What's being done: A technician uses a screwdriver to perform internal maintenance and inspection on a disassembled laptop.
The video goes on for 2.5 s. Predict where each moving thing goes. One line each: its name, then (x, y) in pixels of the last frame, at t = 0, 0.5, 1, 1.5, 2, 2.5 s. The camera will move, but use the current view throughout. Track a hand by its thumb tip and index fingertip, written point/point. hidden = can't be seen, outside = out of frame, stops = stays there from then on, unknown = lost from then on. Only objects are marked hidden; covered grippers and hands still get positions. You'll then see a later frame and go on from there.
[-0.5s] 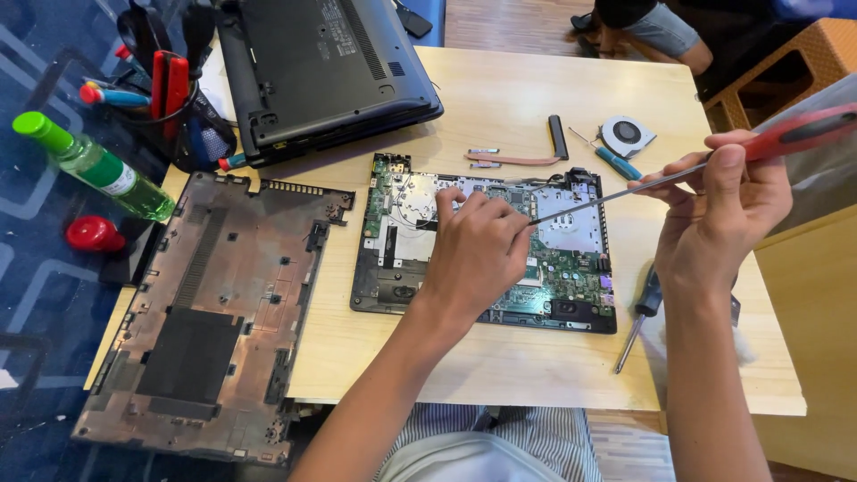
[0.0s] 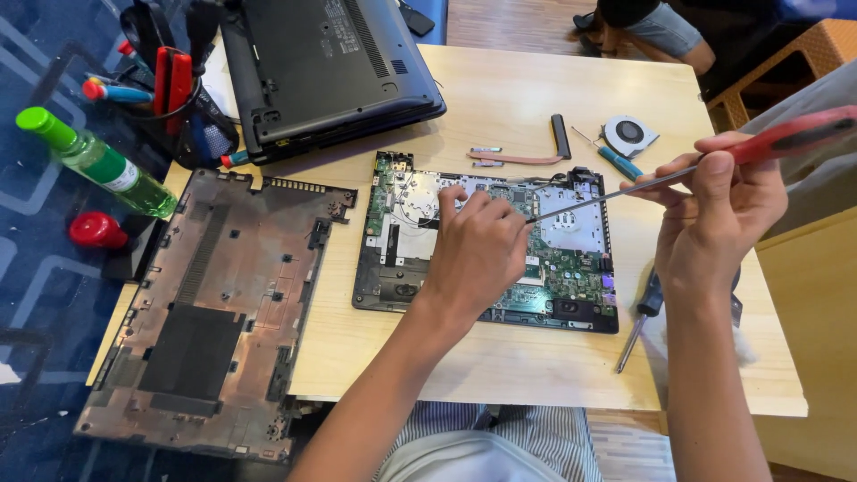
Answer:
long screwdriver with red and black handle: (699, 166) (708, 167) (629, 196) (744, 185) (774, 177) (779, 225)
left hand: (531, 233)/(527, 229) (514, 234)/(514, 210) (475, 282)/(483, 264) (553, 220)/(566, 210) (567, 237)/(587, 232) (567, 221)/(575, 217)
right hand: (717, 150)/(703, 148) (733, 145)/(716, 144) (634, 181)/(623, 172) (774, 144)/(756, 151) (780, 150)/(759, 156) (806, 200)/(778, 193)

